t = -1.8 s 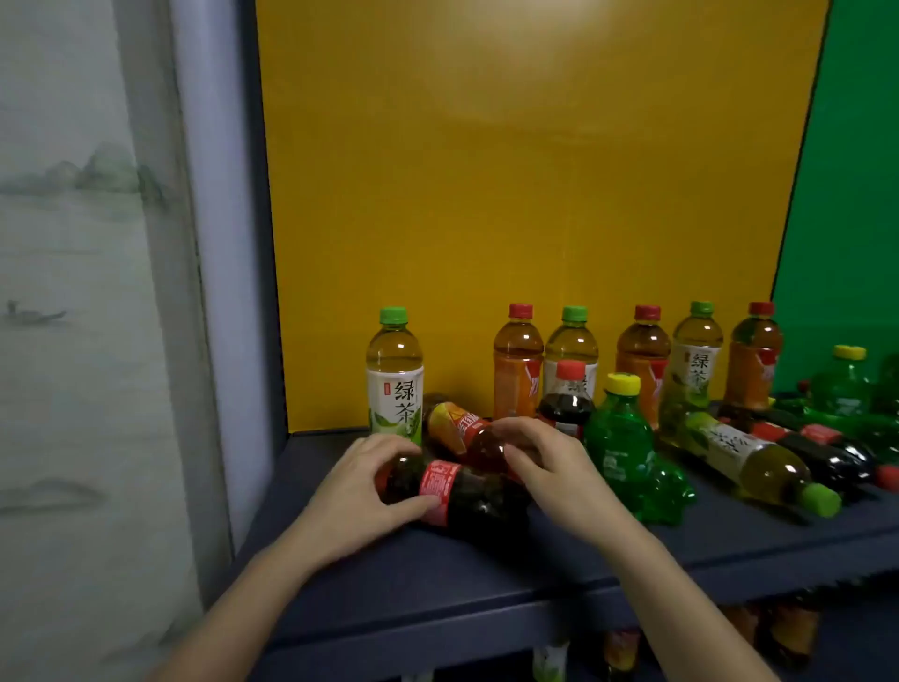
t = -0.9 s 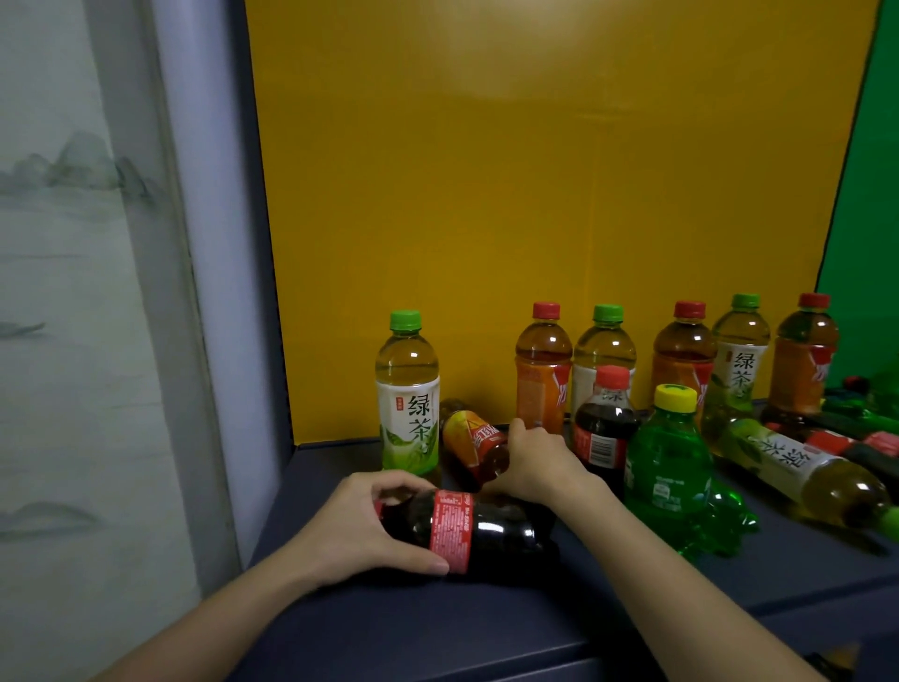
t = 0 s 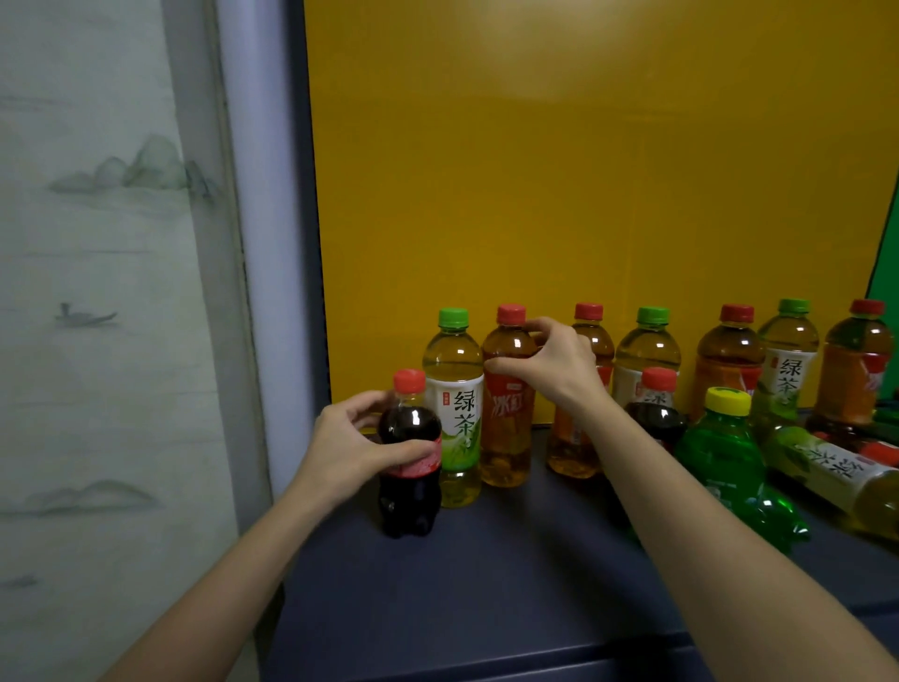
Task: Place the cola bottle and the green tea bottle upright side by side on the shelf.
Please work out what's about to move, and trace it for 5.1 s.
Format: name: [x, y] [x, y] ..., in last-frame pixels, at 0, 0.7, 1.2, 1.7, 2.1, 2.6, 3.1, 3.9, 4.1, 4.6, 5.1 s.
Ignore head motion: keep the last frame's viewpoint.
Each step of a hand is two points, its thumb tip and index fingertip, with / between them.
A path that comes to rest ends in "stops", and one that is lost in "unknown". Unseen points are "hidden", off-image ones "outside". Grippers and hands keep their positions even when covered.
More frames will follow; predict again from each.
green Sprite bottle: [775, 518] [775, 518] [775, 518] [775, 518] [705, 479] [691, 492] [719, 444] [732, 450] [744, 453] [735, 462] [735, 462]
green tea bottle: [836, 475] [836, 475] [836, 475] [836, 475] [836, 475] [831, 489] [855, 423] [830, 421] [840, 421] stops
left hand: [432, 449]/[416, 401] [418, 454]/[407, 416] [775, 586]/[756, 576] [892, 509]/[831, 483] [770, 465]/[702, 441] [738, 471]/[666, 440] [783, 440]/[705, 408] [815, 476]/[734, 414] [821, 476]/[745, 413] outside [891, 503]/outside
right hand: [481, 358]/[514, 324] [540, 389]/[544, 354] [872, 470]/[856, 453] [884, 447]/[868, 430] [867, 445]/[831, 436] [866, 501]/[808, 468] [880, 454]/[840, 392] [836, 406]/[829, 385] [874, 398]/[825, 385] outside outside

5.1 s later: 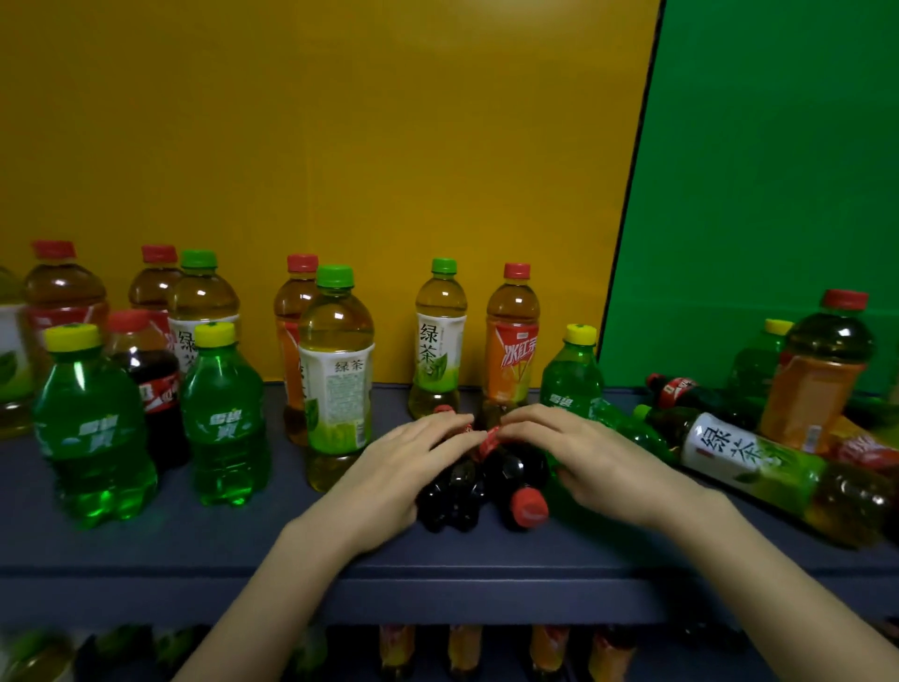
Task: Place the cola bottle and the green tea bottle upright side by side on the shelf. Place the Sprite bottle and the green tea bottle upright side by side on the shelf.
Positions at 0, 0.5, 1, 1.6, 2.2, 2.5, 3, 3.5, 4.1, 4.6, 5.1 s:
small cola bottle: [449, 481] [450, 469] [442, 452] [424, 417] [411, 421] stops
small cola bottle: [515, 475] [516, 476] [512, 462] [500, 413] stops
green Sprite bottle: [629, 429] [629, 429] [629, 429] [629, 429] [629, 429] [629, 429] [629, 429] [631, 445] [626, 411] [638, 404] [630, 410]
green tea bottle: [766, 468] [766, 468] [766, 468] [766, 468] [766, 468] [766, 468] [766, 468] [752, 463] [761, 447] [757, 404] [733, 400]
left hand: [415, 481]/[486, 424] [491, 419]/[419, 428] [477, 419]/[430, 426] [464, 429]/[399, 369] [441, 448]/[415, 403] [575, 458]/[582, 452] [677, 405]/[641, 394] [659, 408]/[593, 411] [651, 410]/[590, 397] [669, 434]/[601, 387] [662, 450]/[591, 392]
right hand: [565, 455]/[493, 423] [548, 474]/[484, 437] [526, 484]/[486, 415] [474, 420]/[504, 363] [575, 441]/[574, 414] [722, 436]/[712, 419] [771, 442]/[750, 406] [724, 461]/[728, 429] [742, 449]/[755, 417] [737, 420]/[769, 375] [712, 420]/[738, 372]

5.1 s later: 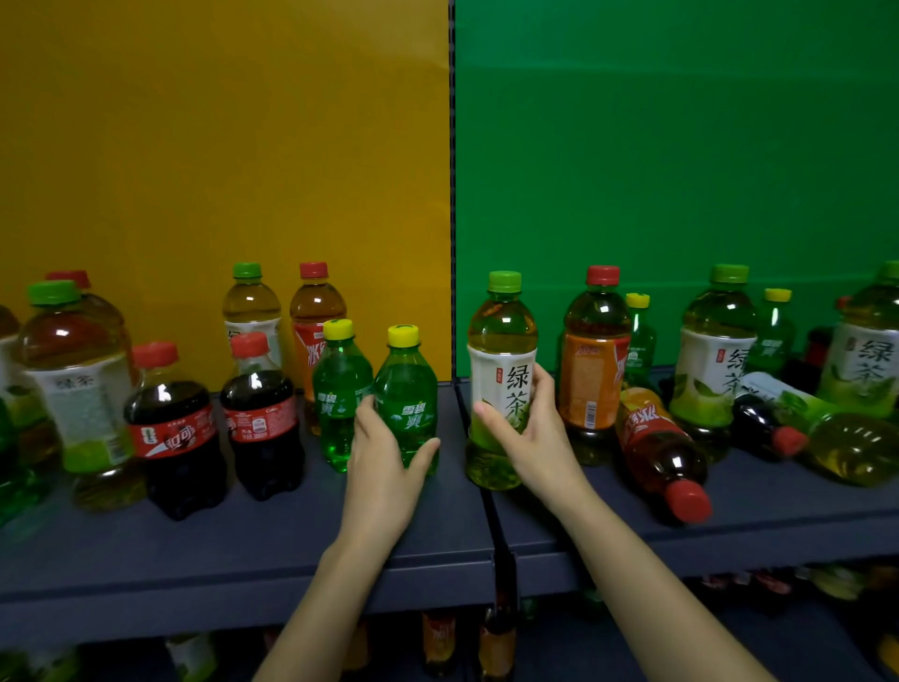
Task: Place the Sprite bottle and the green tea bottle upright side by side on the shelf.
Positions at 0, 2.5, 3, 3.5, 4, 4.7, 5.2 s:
iced black tea bottle: [659, 450] hidden [664, 371] [657, 376] stops

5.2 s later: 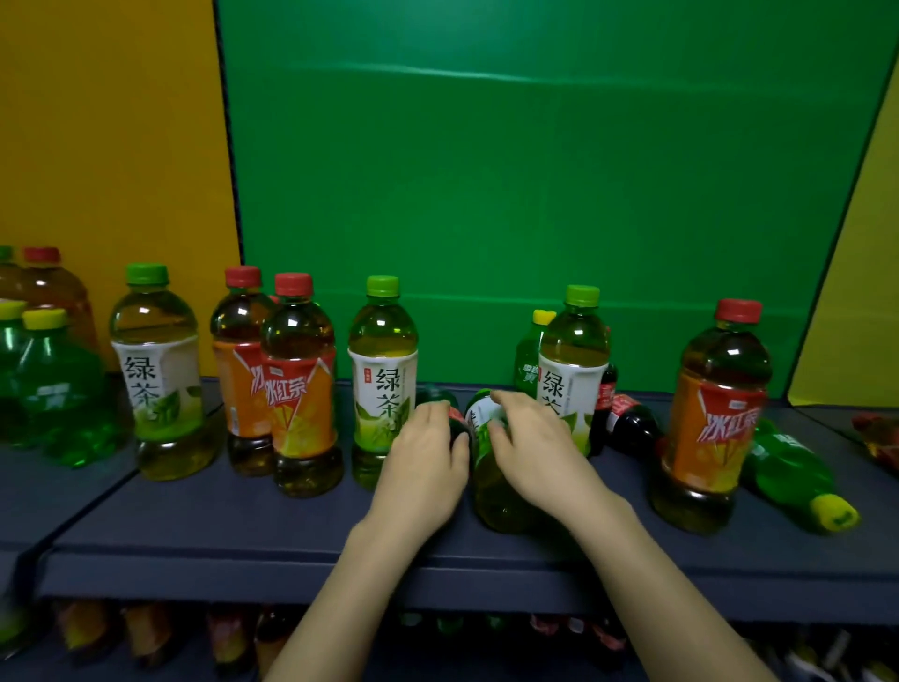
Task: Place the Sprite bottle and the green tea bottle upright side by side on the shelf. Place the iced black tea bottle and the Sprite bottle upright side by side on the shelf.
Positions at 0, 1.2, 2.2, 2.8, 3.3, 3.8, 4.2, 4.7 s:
small cola bottle: [442, 415] [456, 415] [469, 384] stops
green tea bottle: [499, 464] [520, 464] [541, 409] [533, 405] stops
left hand: [466, 421]/[456, 397] [477, 434]/[443, 400] [499, 363]/[461, 370] [491, 368]/[461, 363] [491, 447]/[489, 437] [706, 479]/[685, 429] [758, 473]/[730, 433] [655, 443]/[676, 390]
right hand: [489, 412]/[489, 380] [482, 439]/[522, 412] [502, 434]/[544, 390] [492, 441]/[550, 391] [524, 471]/[551, 415] [847, 475]/[822, 462] [844, 474]/[761, 435] [806, 477]/[762, 433]

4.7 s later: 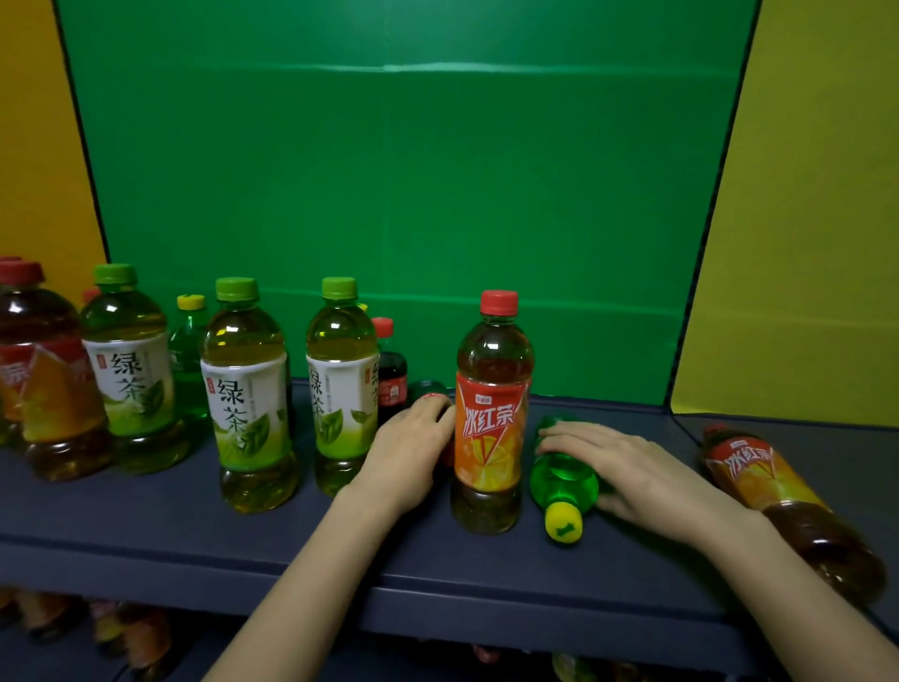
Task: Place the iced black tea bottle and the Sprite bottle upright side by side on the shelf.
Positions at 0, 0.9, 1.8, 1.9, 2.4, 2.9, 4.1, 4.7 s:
small cola bottle: [433, 408] [449, 398] [462, 379] [461, 379] [460, 382] [460, 382] [460, 382] hidden
green Sprite bottle: [565, 475] [595, 421] [584, 420] [585, 421] [573, 427] [573, 427] [573, 427] hidden
iced black tea bottle: [492, 412] [492, 412] [492, 412] [492, 412] [492, 412] [489, 413] outside outside
iced black tea bottle: [784, 503] [784, 503] [784, 503] [784, 503] [784, 503] [775, 510] [274, 482] outside
left hand: [435, 445]/[468, 390] [467, 378]/[448, 356] [468, 362]/[459, 357] [466, 362]/[457, 361] [448, 385]/[461, 382] [549, 446]/[501, 409] outside outside
right hand: [575, 488]/[529, 438] [578, 434]/[593, 389] [566, 427]/[589, 391] [573, 432]/[600, 387] [775, 408]/[771, 398] [731, 491]/[752, 506] [210, 560]/[286, 425] outside

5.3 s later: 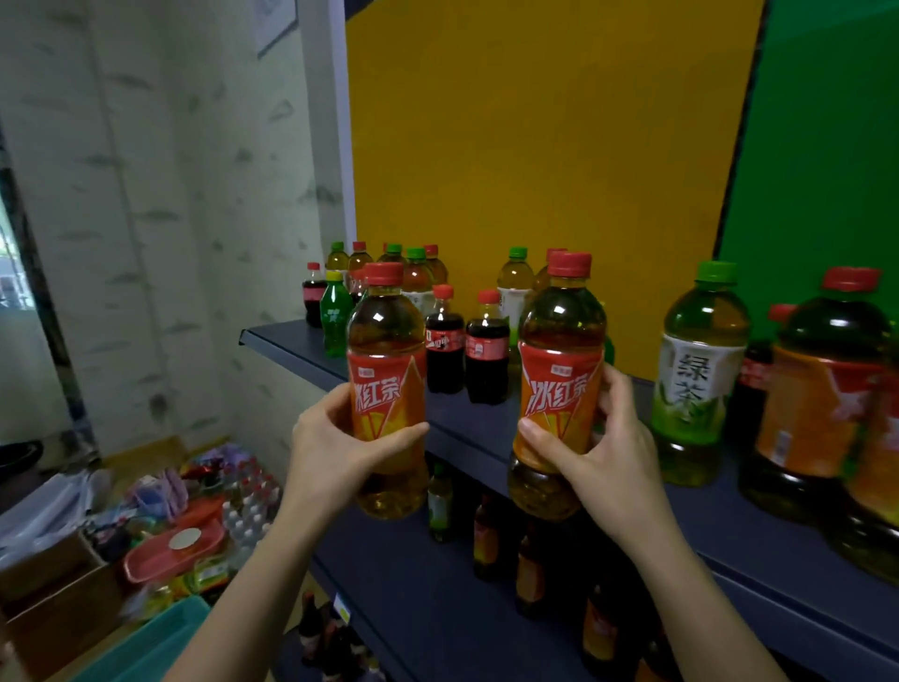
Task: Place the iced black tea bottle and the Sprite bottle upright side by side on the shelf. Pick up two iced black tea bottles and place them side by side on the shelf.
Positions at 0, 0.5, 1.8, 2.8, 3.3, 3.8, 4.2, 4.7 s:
small cola bottle: [444, 340] [444, 340] [444, 340] [437, 337] [435, 337] [398, 342] [428, 363] [647, 494]
small cola bottle: [487, 349] [487, 349] [487, 349] [486, 334] [493, 341] [435, 355] [484, 402] [860, 669]
iced black tea bottle: [388, 391] [420, 329] [481, 327] stops
iced black tea bottle: [559, 387] [510, 344] [536, 349] stops
left hand: [429, 432]/[397, 384] [437, 361]/[430, 327] [430, 344]/[418, 323] [436, 359]/[439, 328] [433, 359]/[436, 327] [390, 369]/[406, 335] [413, 407]/[432, 360] [642, 588]/[658, 475]
right hand: [519, 424]/[580, 352] [474, 368]/[550, 325] [456, 359]/[452, 341] [462, 348]/[498, 317] [461, 347]/[499, 331] [401, 359]/[440, 342] [433, 399]/[486, 390] [693, 621]/[869, 634]

